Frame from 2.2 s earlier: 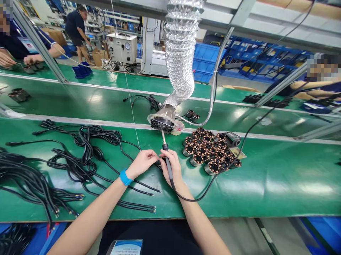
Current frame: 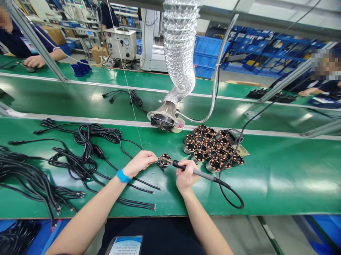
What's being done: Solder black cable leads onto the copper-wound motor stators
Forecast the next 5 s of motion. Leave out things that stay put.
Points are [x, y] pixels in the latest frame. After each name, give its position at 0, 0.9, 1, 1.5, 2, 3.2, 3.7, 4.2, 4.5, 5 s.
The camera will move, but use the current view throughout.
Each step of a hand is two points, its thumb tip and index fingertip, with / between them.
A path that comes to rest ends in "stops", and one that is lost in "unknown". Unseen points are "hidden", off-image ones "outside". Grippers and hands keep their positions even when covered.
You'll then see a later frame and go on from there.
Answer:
soldering iron: [192, 170] [167, 162] [167, 162] [169, 164] [171, 168] [185, 190] [185, 188] [188, 185] [171, 166] [170, 163]
thin solder wire: [135, 117] [133, 118] [133, 118] [135, 119] [136, 126] [122, 139] [120, 142] [123, 142] [125, 145] [137, 141]
right hand: [191, 161]/[179, 165] [162, 160]/[160, 151] [162, 159]/[159, 153] [163, 162]/[162, 155] [163, 166]/[164, 158] [182, 177]/[172, 179] [181, 175]/[171, 176] [186, 174]/[176, 173] [164, 164]/[167, 154] [164, 164]/[163, 154]

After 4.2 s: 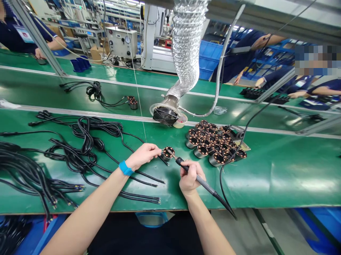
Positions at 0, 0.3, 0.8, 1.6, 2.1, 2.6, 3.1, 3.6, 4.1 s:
soldering iron: [195, 176] [177, 158] [175, 156] [175, 159] [174, 159] [202, 157] [193, 167] [186, 162] [179, 159]
copper-wound motor stator: [169, 153] [169, 152] [170, 153] [167, 155] [161, 151] [165, 136] stops
copper-wound motor stator: hidden hidden hidden hidden hidden hidden [190, 160] [178, 158] [172, 156]
thin solder wire: [141, 110] [141, 111] [146, 105] [149, 101] [147, 103] [131, 104] [139, 103] stops
left hand: [164, 150]/[159, 156] [166, 148]/[160, 155] [165, 148]/[157, 153] [169, 152]/[166, 156] [169, 148]/[164, 151] [155, 123]/[156, 128] [161, 163]/[160, 164] [164, 151]/[161, 160] [169, 150]/[164, 156]
right hand: [192, 165]/[182, 165] [169, 156]/[172, 146] [169, 157]/[168, 146] [168, 155]/[168, 146] [169, 158]/[168, 149] [202, 154]/[199, 146] [190, 166]/[187, 162] [175, 162]/[178, 154] [169, 163]/[172, 154]

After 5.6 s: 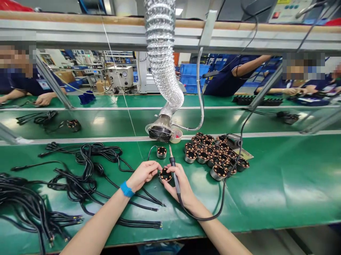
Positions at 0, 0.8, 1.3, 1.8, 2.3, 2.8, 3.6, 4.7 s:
soldering iron: [175, 177] [180, 172] [181, 172] [174, 170] [175, 171] [173, 172] [181, 167] [193, 173]
left hand: [161, 162]/[161, 170] [161, 179]/[156, 179] [160, 168]/[159, 173] [159, 167]/[157, 176] [160, 168]/[160, 172] [160, 169]/[160, 173] [162, 160]/[160, 166] [162, 160]/[160, 165]
right hand: [166, 181]/[167, 172] [168, 172]/[172, 166] [170, 169]/[173, 165] [163, 167]/[164, 164] [164, 168]/[166, 165] [161, 169]/[163, 163] [175, 160]/[173, 152] [185, 166]/[177, 166]

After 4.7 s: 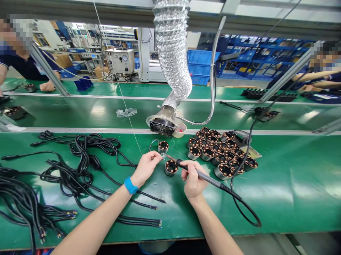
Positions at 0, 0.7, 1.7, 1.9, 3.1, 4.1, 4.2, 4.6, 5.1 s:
soldering iron: [198, 174] [194, 172] [177, 167] [193, 171] [203, 176] [203, 177] [203, 177] [202, 176] [179, 168]
left hand: [163, 156]/[162, 161] [163, 156]/[162, 161] [165, 160]/[164, 166] stops
right hand: [189, 164]/[180, 164] [185, 163]/[177, 161] [172, 161]/[168, 153] [183, 161]/[180, 154] [196, 166]/[183, 170] [196, 167]/[184, 170] [196, 167]/[183, 170] [194, 166]/[183, 167] [172, 163]/[171, 153]

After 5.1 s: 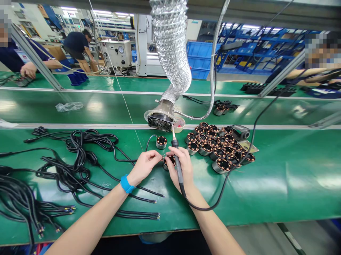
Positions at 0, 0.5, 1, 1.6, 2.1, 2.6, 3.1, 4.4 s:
soldering iron: [177, 163] [171, 166] [173, 166] [200, 182] [197, 180] [197, 180] [200, 180] [197, 177]
right hand: [170, 158]/[169, 148] [167, 160]/[161, 153] [167, 161]/[163, 153] [193, 171]/[181, 174] [189, 170]/[178, 175] [189, 169]/[178, 174] [195, 170]/[180, 173] [191, 168]/[179, 169]

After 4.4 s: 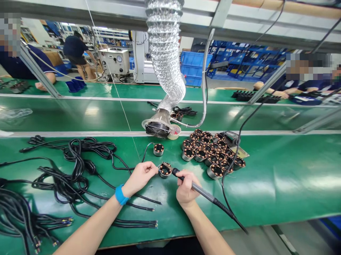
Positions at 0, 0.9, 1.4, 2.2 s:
left hand: [159, 168]/[157, 175] [163, 168]/[159, 176] [163, 167]/[160, 175] [162, 166]/[159, 167]

